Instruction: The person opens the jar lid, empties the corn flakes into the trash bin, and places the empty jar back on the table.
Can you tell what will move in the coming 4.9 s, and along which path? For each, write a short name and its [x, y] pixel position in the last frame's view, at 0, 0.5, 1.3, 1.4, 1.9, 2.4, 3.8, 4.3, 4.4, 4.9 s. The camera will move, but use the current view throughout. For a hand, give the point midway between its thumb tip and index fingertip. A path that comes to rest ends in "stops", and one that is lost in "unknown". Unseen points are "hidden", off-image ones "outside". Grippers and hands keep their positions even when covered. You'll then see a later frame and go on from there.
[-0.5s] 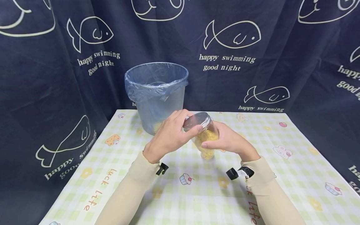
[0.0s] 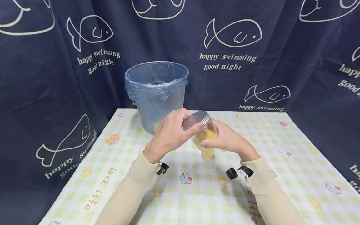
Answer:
wide clear plastic jar: [205, 133] [204, 132] [216, 120] [217, 118] [221, 116] [223, 115] [224, 115] [226, 114] stops
round silver jar lid: [196, 120] [191, 117] [177, 112] [175, 115] [160, 132] [160, 147] [162, 151] stops
left hand: [199, 124] [195, 119] [181, 115] [177, 118] [163, 138] [162, 149] [163, 154] [162, 142] [162, 131] [145, 77]
right hand: [202, 133] [202, 134] [216, 124] [217, 122] [221, 119] [224, 118] [224, 118] [226, 117] stops

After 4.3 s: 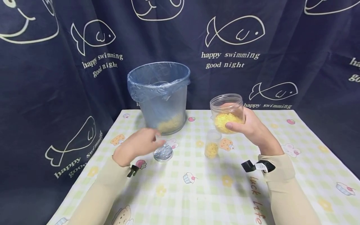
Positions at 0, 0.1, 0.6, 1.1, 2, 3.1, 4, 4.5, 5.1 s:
wide clear plastic jar: [227, 113] [228, 113] [230, 113] [231, 112] [227, 113] [212, 79] [194, 56] [187, 59] [188, 59]
left hand: [164, 142] [163, 131] [145, 78] [154, 86] [153, 88] stops
right hand: [227, 116] [228, 116] [229, 116] [231, 116] [227, 116] [210, 81] [197, 61] [192, 63] [193, 59]

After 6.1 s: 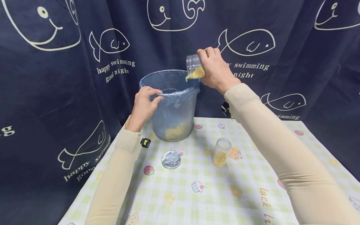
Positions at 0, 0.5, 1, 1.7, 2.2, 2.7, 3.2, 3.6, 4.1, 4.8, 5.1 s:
wide clear plastic jar: [199, 67] [198, 66] [196, 67] [194, 70] [192, 72] [191, 73] [189, 73] [186, 74] [190, 73] [182, 72] [188, 74]
right hand: [205, 64] [206, 63] [205, 64] [202, 66] [201, 67] [199, 65] [193, 62] [189, 63] [192, 63] [189, 64] [195, 66]

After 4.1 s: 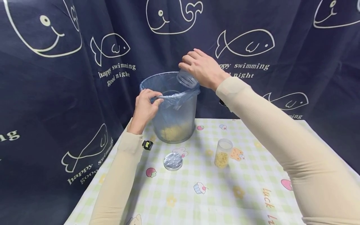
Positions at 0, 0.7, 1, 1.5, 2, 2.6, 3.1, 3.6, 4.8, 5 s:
wide clear plastic jar: [189, 75] [181, 74] [187, 75] [190, 74] [193, 73] [196, 94] [194, 126] [191, 139] [191, 152] [192, 153]
right hand: [191, 65] [188, 66] [194, 67] [198, 68] [200, 72] [199, 98] [194, 128] [193, 142] [195, 154] [196, 155]

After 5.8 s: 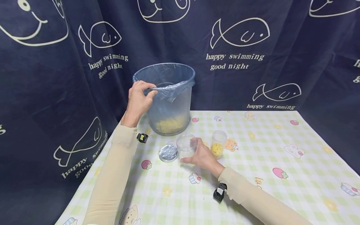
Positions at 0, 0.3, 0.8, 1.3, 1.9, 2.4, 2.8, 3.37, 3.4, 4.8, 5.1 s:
small narrow clear container of corn flakes: [218, 144] [218, 144] [218, 144] [218, 144] [218, 144] [218, 144] [218, 144] [219, 142] [219, 142] [216, 128] [217, 119]
left hand: [159, 89] [159, 89] [159, 89] [159, 89] [160, 89] [160, 89] [160, 89] [160, 89] [160, 89] [164, 92] [173, 96]
right hand: [190, 151] [191, 150] [194, 149] [195, 140] [242, 121] [239, 135] [227, 148] [220, 151] [220, 151] [221, 137] [223, 130]

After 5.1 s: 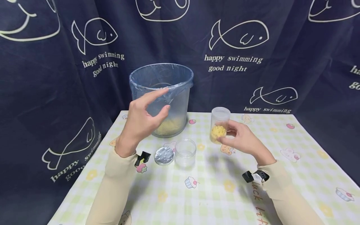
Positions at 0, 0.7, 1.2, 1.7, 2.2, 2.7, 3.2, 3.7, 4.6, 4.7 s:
small narrow clear container of corn flakes: [219, 126] [210, 124] [210, 129] [208, 132] [205, 134] [204, 137] stops
left hand: [171, 98] [199, 115] [204, 118] [202, 123] [202, 124] [201, 126] [198, 129] stops
right hand: [221, 133] [215, 131] [215, 135] [212, 139] [205, 142] [205, 145] [203, 151] [203, 152] [203, 148] [203, 148]

